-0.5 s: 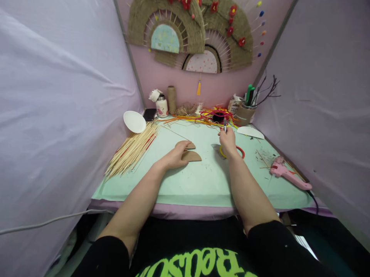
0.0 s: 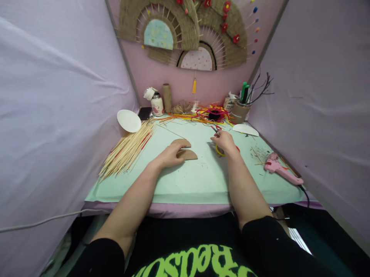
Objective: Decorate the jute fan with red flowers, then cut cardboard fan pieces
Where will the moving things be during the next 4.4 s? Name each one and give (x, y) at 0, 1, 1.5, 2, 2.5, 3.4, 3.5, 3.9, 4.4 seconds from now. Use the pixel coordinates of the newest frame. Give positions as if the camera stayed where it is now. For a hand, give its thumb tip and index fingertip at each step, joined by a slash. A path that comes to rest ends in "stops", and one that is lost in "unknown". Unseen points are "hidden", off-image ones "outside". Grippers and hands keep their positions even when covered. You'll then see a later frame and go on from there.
red pen: (216, 132) (212, 135) (209, 140) (194, 138) (201, 138) (203, 143) (200, 148) (193, 156) (193, 156)
clear plastic protractor: (215, 155) (215, 155) (215, 155) (181, 145) (184, 159) stops
right hand: (213, 138)/(214, 137) (209, 144)/(210, 142) (207, 149)/(211, 146) (186, 139)/(192, 144) (194, 132)/(193, 142) (194, 141)/(195, 141) (192, 147)/(194, 147) (189, 170)/(191, 156) (188, 169)/(190, 156)

